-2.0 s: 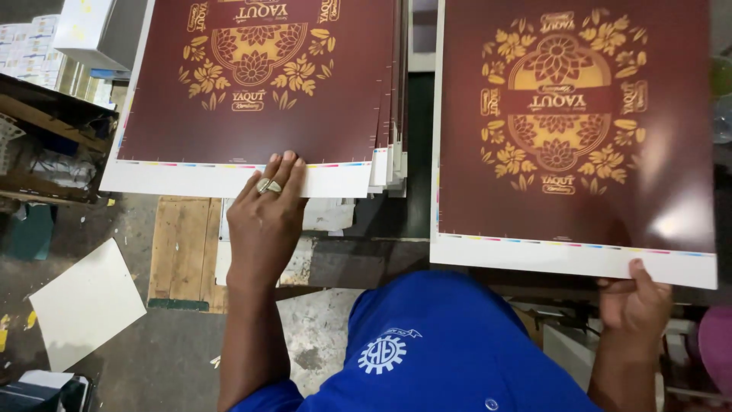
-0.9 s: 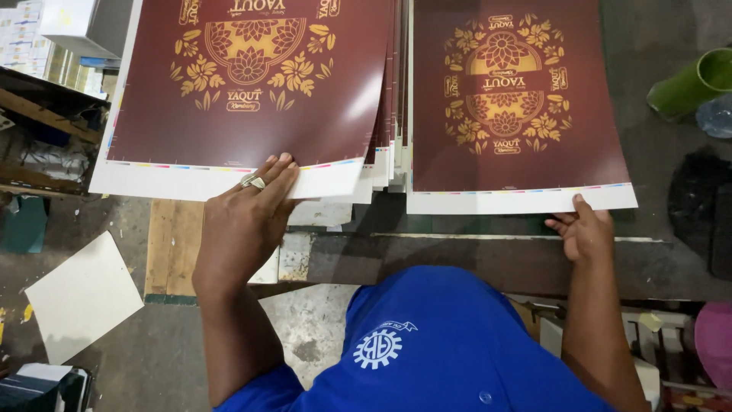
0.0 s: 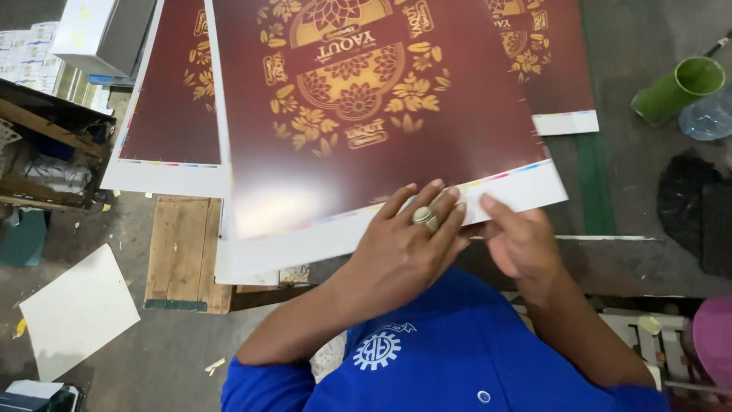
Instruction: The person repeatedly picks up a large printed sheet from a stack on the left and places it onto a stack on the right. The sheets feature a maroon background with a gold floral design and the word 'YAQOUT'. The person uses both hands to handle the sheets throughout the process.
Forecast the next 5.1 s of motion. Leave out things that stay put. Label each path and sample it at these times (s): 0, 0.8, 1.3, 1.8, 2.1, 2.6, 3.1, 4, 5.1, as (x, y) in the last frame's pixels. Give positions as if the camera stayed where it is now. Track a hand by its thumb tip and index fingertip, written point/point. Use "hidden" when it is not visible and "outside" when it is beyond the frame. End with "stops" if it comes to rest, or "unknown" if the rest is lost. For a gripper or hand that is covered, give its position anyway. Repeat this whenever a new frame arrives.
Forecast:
maroon printed sheet: (360, 86) (550, 123) (521, 146) (509, 118) (501, 93) (520, 55) (520, 55) hidden hidden
maroon printed sheet: (177, 80) (248, 70) (251, 57) (245, 55) (241, 63) (315, 73) (405, 83) (536, 149) (495, 80)
maroon printed sheet: hidden hidden hidden hidden hidden (158, 94) (158, 94) (231, 66) (256, 42)
left hand: (458, 241)/(455, 203) (306, 201)/(304, 167) (293, 182)/(300, 160) (294, 191)/(297, 160) (285, 192)/(289, 167) (402, 198)/(400, 174) (396, 233)/(379, 193) (305, 182)/(298, 142) (261, 159)/(263, 144)
right hand: (488, 198)/(479, 172) (615, 266)/(619, 260) (593, 269)/(599, 263) (575, 221)/(579, 210) (572, 201)/(568, 196) (480, 205)/(476, 180) (526, 198)/(524, 171) (616, 282)/(623, 277) (575, 175)/(572, 169)

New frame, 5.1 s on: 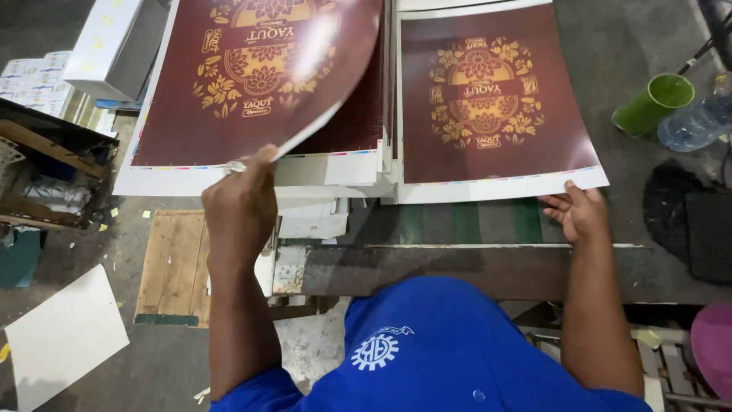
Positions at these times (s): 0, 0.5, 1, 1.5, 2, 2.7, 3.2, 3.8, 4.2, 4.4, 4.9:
maroon printed sheet: (489, 94) (538, 41) hidden hidden hidden hidden hidden hidden hidden hidden hidden
maroon printed sheet: (269, 57) (371, 60) (441, 68) (529, 112) (514, 128) (485, 84) (485, 84) hidden hidden hidden hidden
maroon printed sheet: (355, 126) (355, 126) (355, 126) (261, 58) (268, 62) (258, 57) (360, 81) (512, 124) (533, 128) (529, 136) (520, 138)
left hand: (270, 165)/(273, 151) (433, 197)/(432, 175) (351, 198)/(343, 177) (296, 174)/(299, 151) (310, 192)/(307, 158) (287, 173)/(291, 150) (467, 214)/(453, 170) (200, 207)/(194, 207) (243, 209)/(230, 213) (238, 213)/(229, 212) (184, 227)/(156, 240)
right hand: (569, 183)/(566, 178) (467, 217)/(456, 188) (537, 203)/(537, 189) (589, 258)/(592, 254) (578, 267)/(581, 260) (553, 219)/(557, 213) (478, 197)/(466, 175) (627, 233)/(609, 226) (618, 269)/(623, 262) (607, 269)/(612, 264) (601, 262)/(605, 256)

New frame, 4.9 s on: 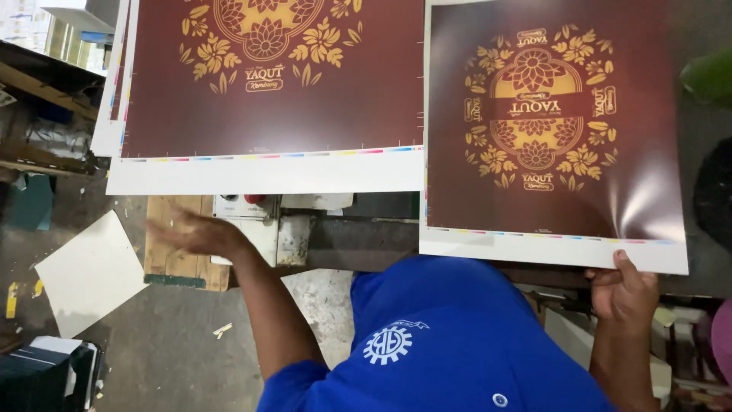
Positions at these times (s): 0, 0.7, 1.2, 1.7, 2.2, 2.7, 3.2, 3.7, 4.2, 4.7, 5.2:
maroon printed sheet: (547, 120) (524, 49) (538, 13) (538, 13) hidden hidden hidden hidden hidden hidden hidden
maroon printed sheet: (272, 57) (259, 46) (258, 25) (396, 23) (604, 63) (555, 114) (528, 52) (559, 2) hidden hidden hidden
maroon printed sheet: hidden hidden (376, 136) (376, 136) (291, 33) (272, 42) (264, 42) (291, 38) (439, 36) (600, 76) (552, 109)
maroon printed sheet: hidden hidden hidden hidden hidden hidden hidden (109, 79) (109, 79) (109, 79) (257, 25)
left hand: (173, 212)/(144, 223) (295, 190)/(298, 154) (260, 160)/(266, 138) (460, 220)/(446, 161) (315, 188)/(326, 150) (274, 163)/(289, 136) (293, 187)/(295, 141) (370, 185)/(370, 148) (424, 234)/(413, 174) (336, 173)/(302, 122) (299, 148)/(300, 127)
right hand: (618, 253)/(623, 247) (590, 158)/(586, 151) (526, 187)/(523, 165) (522, 157)/(520, 138) (660, 238)/(664, 237) (616, 244)/(623, 240) (579, 159)/(579, 153) (522, 173)/(517, 151) (576, 177)/(573, 158) (644, 244)/(649, 240) (597, 245)/(605, 235)

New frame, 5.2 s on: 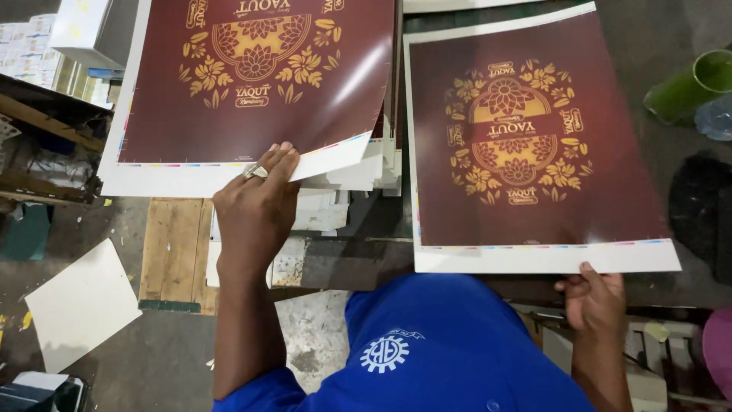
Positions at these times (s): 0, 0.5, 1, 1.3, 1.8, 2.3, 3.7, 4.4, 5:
maroon printed sheet: (526, 135) (501, 85) (537, 40) (537, 40) hidden hidden hidden hidden hidden
maroon printed sheet: (254, 63) (252, 67) (303, 71) (355, 74) (528, 67) (536, 137) (548, 29) hidden hidden
maroon printed sheet: hidden hidden (136, 80) (136, 80) (136, 80) (259, 71) (360, 71) (547, 95) (525, 136)
maroon printed sheet: hidden hidden hidden hidden hidden hidden (154, 72) (154, 72) (262, 52)
left hand: (291, 172)/(293, 153) (289, 189)/(293, 158) (361, 200)/(364, 180) (455, 249)/(453, 204) (336, 197)/(295, 144) (306, 181)/(302, 155) (454, 221)/(453, 181) (333, 208)/(285, 147) (303, 181)/(293, 160)
right hand: (583, 264)/(591, 254) (551, 189)/(551, 179) (513, 204)/(506, 183) (484, 205)/(476, 180) (617, 235)/(620, 225) (600, 271)/(605, 267) (475, 213)/(461, 191) (627, 248)/(631, 242) (589, 265)/(590, 263)

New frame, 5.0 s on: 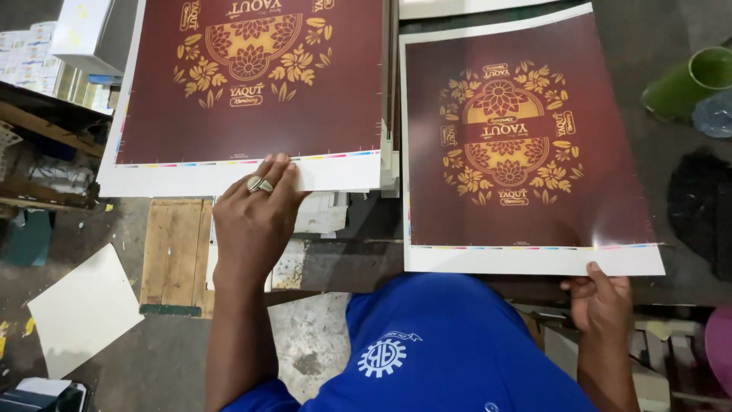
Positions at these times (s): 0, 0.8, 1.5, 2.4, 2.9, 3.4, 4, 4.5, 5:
maroon printed sheet: (517, 135) (494, 63) (494, 63) hidden hidden hidden hidden hidden hidden
maroon printed sheet: (252, 57) (240, 68) (408, 93) (528, 141) (498, 88) (488, 61) (488, 61) hidden hidden
maroon printed sheet: hidden (356, 139) (356, 139) (249, 71) (240, 76) (268, 85) (407, 94) (542, 108) (515, 135)
maroon printed sheet: hidden hidden hidden hidden hidden (120, 127) (120, 127) (120, 127) (249, 71)
left hand: (298, 184)/(287, 163) (256, 170)/(262, 156) (413, 258)/(397, 208) (297, 186)/(302, 164) (296, 187)/(301, 167) (343, 197)/(343, 177) (383, 243)/(363, 197) (330, 189)/(311, 151) (311, 176)/(307, 157)
right hand: (590, 264)/(591, 261) (554, 202)/(560, 190) (546, 202)/(542, 181) (604, 271)/(607, 269) (568, 193)/(570, 184) (524, 207)/(522, 188) (555, 209)/(550, 192) (626, 257)/(626, 252) (593, 260)/(596, 250)

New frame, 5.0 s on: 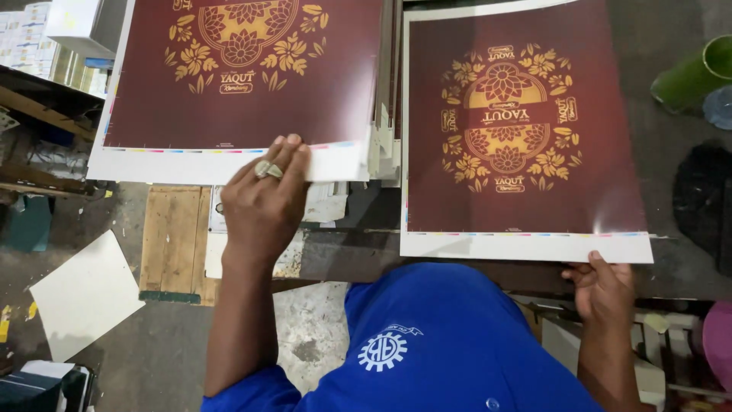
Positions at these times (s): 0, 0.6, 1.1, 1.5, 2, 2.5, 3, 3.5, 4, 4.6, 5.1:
maroon printed sheet: (517, 124) (498, 62) (498, 62) hidden hidden hidden hidden hidden hidden hidden hidden
maroon printed sheet: (240, 51) (219, 54) (334, 68) (431, 73) (552, 107) (522, 127) (507, 69) (555, 48) hidden hidden hidden
maroon printed sheet: hidden (136, 84) (136, 84) (136, 84) (233, 62) (250, 57) (237, 59) (348, 66) (462, 71) (548, 115) (520, 112)
maroon printed sheet: hidden hidden hidden hidden hidden hidden (349, 124) (349, 124) (349, 124) (241, 49) (248, 59)
left hand: (307, 164)/(302, 145) (251, 167)/(259, 145) (457, 219)/(457, 178) (360, 211)/(341, 173) (298, 181)/(288, 146) (302, 190)/(300, 161) (270, 172)/(272, 150) (440, 197)/(441, 165) (350, 214)/(340, 181) (283, 165)/(290, 148) (305, 191)/(307, 160)
right hand: (592, 252)/(595, 243) (572, 188)/(574, 179) (483, 209)/(468, 180) (576, 202)/(579, 189) (634, 257)/(638, 247) (605, 254)/(607, 247) (587, 182)/(584, 175) (486, 207)/(477, 178) (586, 205)/(587, 197) (622, 259)/(623, 257) (588, 235)/(592, 225)

